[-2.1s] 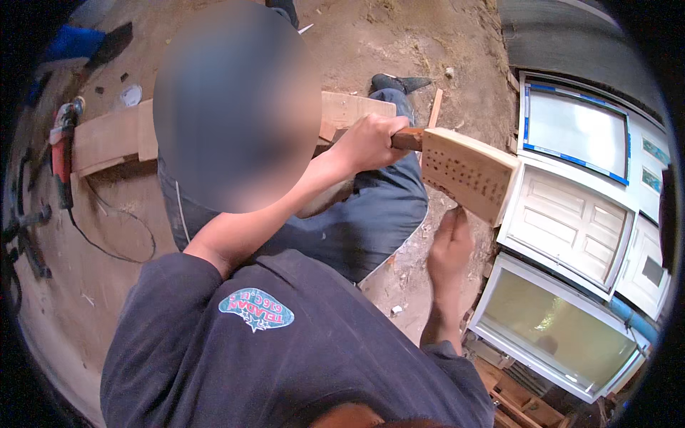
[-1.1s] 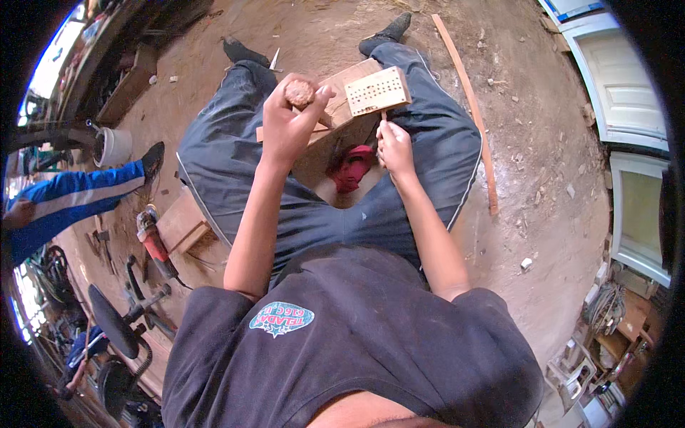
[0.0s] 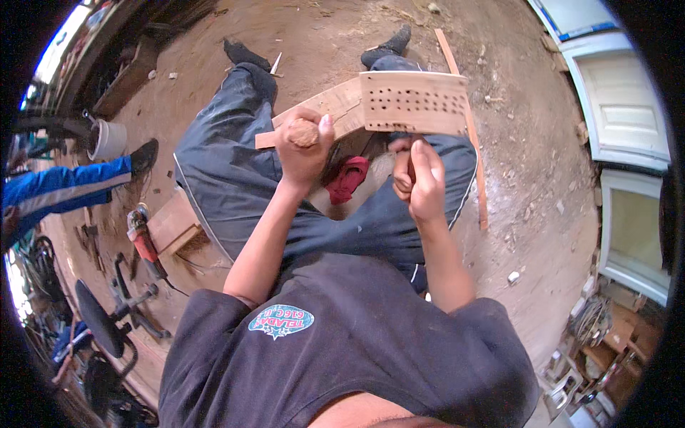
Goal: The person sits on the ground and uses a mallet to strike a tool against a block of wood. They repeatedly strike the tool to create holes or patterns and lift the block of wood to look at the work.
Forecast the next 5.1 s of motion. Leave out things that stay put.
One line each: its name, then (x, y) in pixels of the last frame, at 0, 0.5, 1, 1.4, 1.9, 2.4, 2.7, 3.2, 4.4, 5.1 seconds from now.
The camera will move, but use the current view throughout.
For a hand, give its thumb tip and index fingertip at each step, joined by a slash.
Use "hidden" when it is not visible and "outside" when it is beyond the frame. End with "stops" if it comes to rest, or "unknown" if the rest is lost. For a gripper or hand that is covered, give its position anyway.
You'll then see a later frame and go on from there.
wooden mallet with perforated block head: (414, 105) (459, 97) (638, 165) (612, 122) hidden hidden (573, 123) hidden (635, 131) (442, 116)
wood-handled chisel: (306, 134) (334, 127) (331, 125) (330, 125) (339, 126) (342, 128) (350, 125) (343, 131) (345, 133) (340, 126)
left hand: (326, 116)/(325, 134) (364, 113)/(348, 100) (356, 107)/(339, 106) (354, 103)/(341, 106) (366, 113)/(349, 110) (370, 112)/(352, 110) (374, 115)/(357, 114) (371, 119)/(351, 119) (371, 122)/(353, 118) (373, 114)/(354, 110)
right hand: (418, 141)/(393, 147) (445, 149)/(443, 145) (535, 179)/(501, 200) (548, 179)/(519, 194) (606, 178)/(565, 185) (621, 208)/(571, 225) (537, 175)/(518, 202) (611, 196)/(567, 226) (569, 178)/(537, 198) (446, 165)/(443, 169)

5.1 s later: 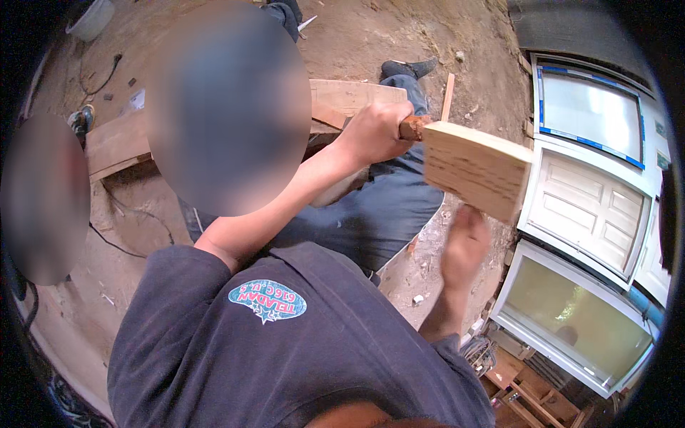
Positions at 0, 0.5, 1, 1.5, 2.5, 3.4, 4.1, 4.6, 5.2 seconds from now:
wooden mallet with perforated block head: (476, 173) (559, 210) (465, 190) (396, 162) (396, 160) (398, 161) (394, 159) (393, 159) (386, 157)
wood-handled chisel: (381, 128) (385, 130) (388, 130) (389, 120) (391, 100) (360, 71) (378, 106) (379, 104) (367, 107)
left hand: (417, 136)/(404, 124) (414, 136)/(401, 126) (413, 137)/(404, 126) (413, 127)/(402, 117) (413, 85)/(407, 83) (379, 28)/(369, 30) (393, 82)/(389, 79) (395, 82)/(389, 84) (383, 91)/(377, 94)
right hand: (465, 210)/(453, 209) (519, 237)/(507, 235) (443, 212)/(424, 215) (383, 183)/(369, 194) (386, 179)/(370, 193) (387, 178)/(371, 192) (382, 178)/(368, 191) (382, 177)/(367, 191) (377, 178)/(360, 183)

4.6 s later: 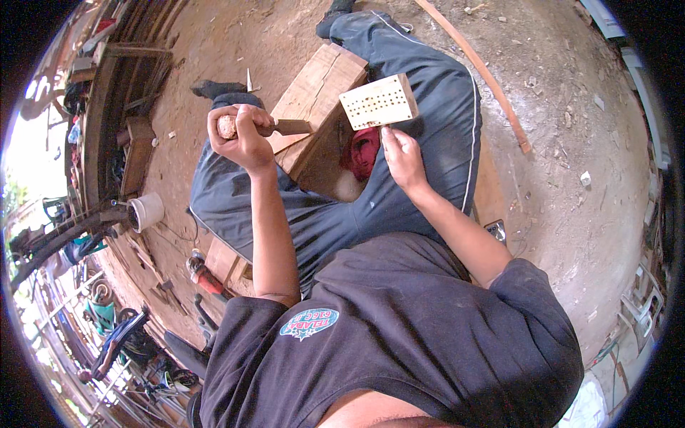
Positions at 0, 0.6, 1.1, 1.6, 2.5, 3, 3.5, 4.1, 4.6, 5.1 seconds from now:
wooden mallet with perforated block head: (379, 103) (378, 105) (306, 75) (294, 23) outside (289, 20) (302, 44) (273, 41) hidden hidden
wood-handled chisel: (256, 126) (262, 130) (270, 116) (280, 112) (285, 113) (287, 115) (291, 117) (287, 115) (287, 115) (295, 113)
left hand: (241, 105)/(239, 113) (258, 108)/(255, 117) (288, 99)/(280, 104) (289, 94)/(283, 100) (303, 95)/(289, 100) (301, 95)/(289, 95) (304, 90)/(293, 95) (300, 98)/(291, 100) (301, 93)/(290, 97) (305, 93)/(294, 90)
right hand: (385, 127)/(388, 149) (386, 131)/(383, 145) (337, 115)/(351, 128) (319, 85)/(341, 99) (341, 35)/(348, 62) (324, 74)/(323, 64) (344, 66)/(351, 89) (316, 93)/(328, 94) outside/(373, 34) unknown

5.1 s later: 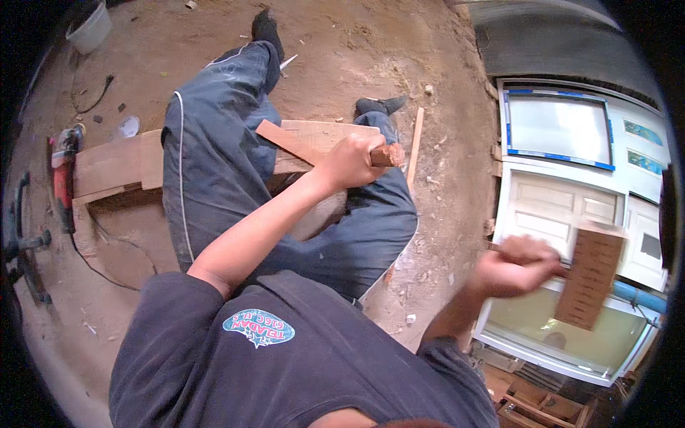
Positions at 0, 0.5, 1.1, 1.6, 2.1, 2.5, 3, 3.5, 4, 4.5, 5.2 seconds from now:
wooden mallet with perforated block head: (590, 275) (494, 184) (569, 237) (460, 187) (599, 232) (540, 207) (464, 180) (574, 256) (405, 204) (383, 184) (359, 166)
wood-handled chisel: (362, 159) (372, 160) (369, 162) (372, 160) (371, 164) (369, 164) (372, 165) (372, 164) (363, 161) (347, 143) (353, 121)
left hand: (388, 165)/(383, 153) (393, 165)/(384, 156) (392, 170)/(386, 159) (393, 163)/(383, 155) (391, 170)/(383, 160) (394, 170)/(384, 161) (391, 171)/(384, 160) (392, 171)/(385, 161) (386, 168)/(377, 158) (362, 158)/(353, 139) (370, 116)/(360, 108)
right hand: (553, 255)/(534, 254) (490, 222)/(479, 227) (519, 236)/(501, 241) (470, 216)/(465, 221) (548, 232)/(530, 247) (495, 217)/(481, 233) (468, 212)/(461, 224) (521, 235)/(500, 242) (398, 224)/(389, 237) (374, 199)/(364, 212) (351, 181)/(343, 194)

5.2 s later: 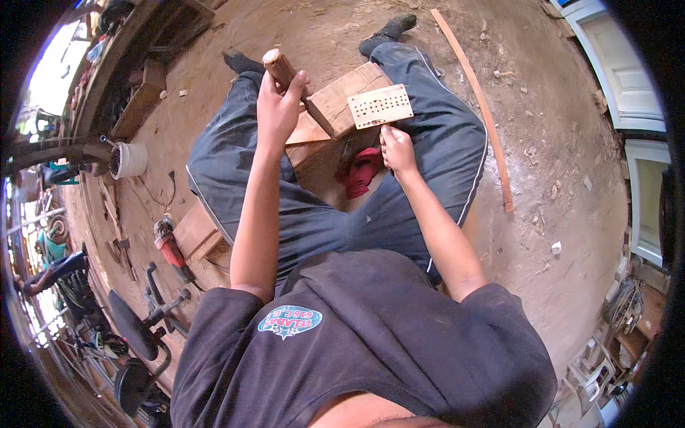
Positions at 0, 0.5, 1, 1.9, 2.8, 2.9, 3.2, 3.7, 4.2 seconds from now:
wooden mallet with perforated block head: (380, 107) (357, 132) (307, 165) (391, 119) (391, 118) (391, 118) (391, 118) (389, 120) (435, 70)
wood-handled chisel: (296, 89) (300, 78) (291, 79) (288, 130) (291, 128) (291, 128) (294, 129) (295, 127) (322, 123)
left hand: (302, 73)/(295, 73) (305, 64)/(297, 64) (297, 64)/(289, 67) (295, 129)/(283, 115) unknown
right hand: (384, 126)/(383, 143) (365, 154)/(363, 149) (339, 181)/(342, 180) (395, 138)/(390, 156) (393, 138)/(388, 156) (393, 138)/(389, 157) (392, 139)/(388, 158) (390, 140)/(388, 159) (415, 121)/(405, 140)

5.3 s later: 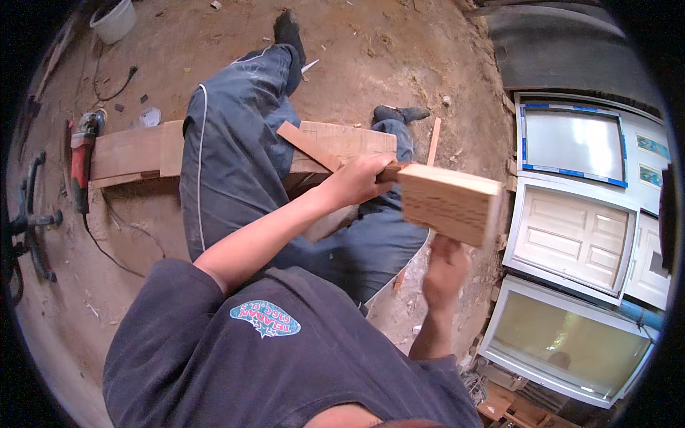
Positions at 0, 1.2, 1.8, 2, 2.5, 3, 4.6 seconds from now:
wooden mallet with perforated block head: (449, 204) (562, 281) (457, 205) (583, 260) (578, 268) (553, 274) (574, 251)
right hand: (456, 246)/(454, 242) (515, 262)/(492, 268) (457, 245)/(450, 256) (539, 273)/(514, 278) (535, 269)/(506, 277) (492, 252)/(474, 258) (527, 263)/(507, 272)

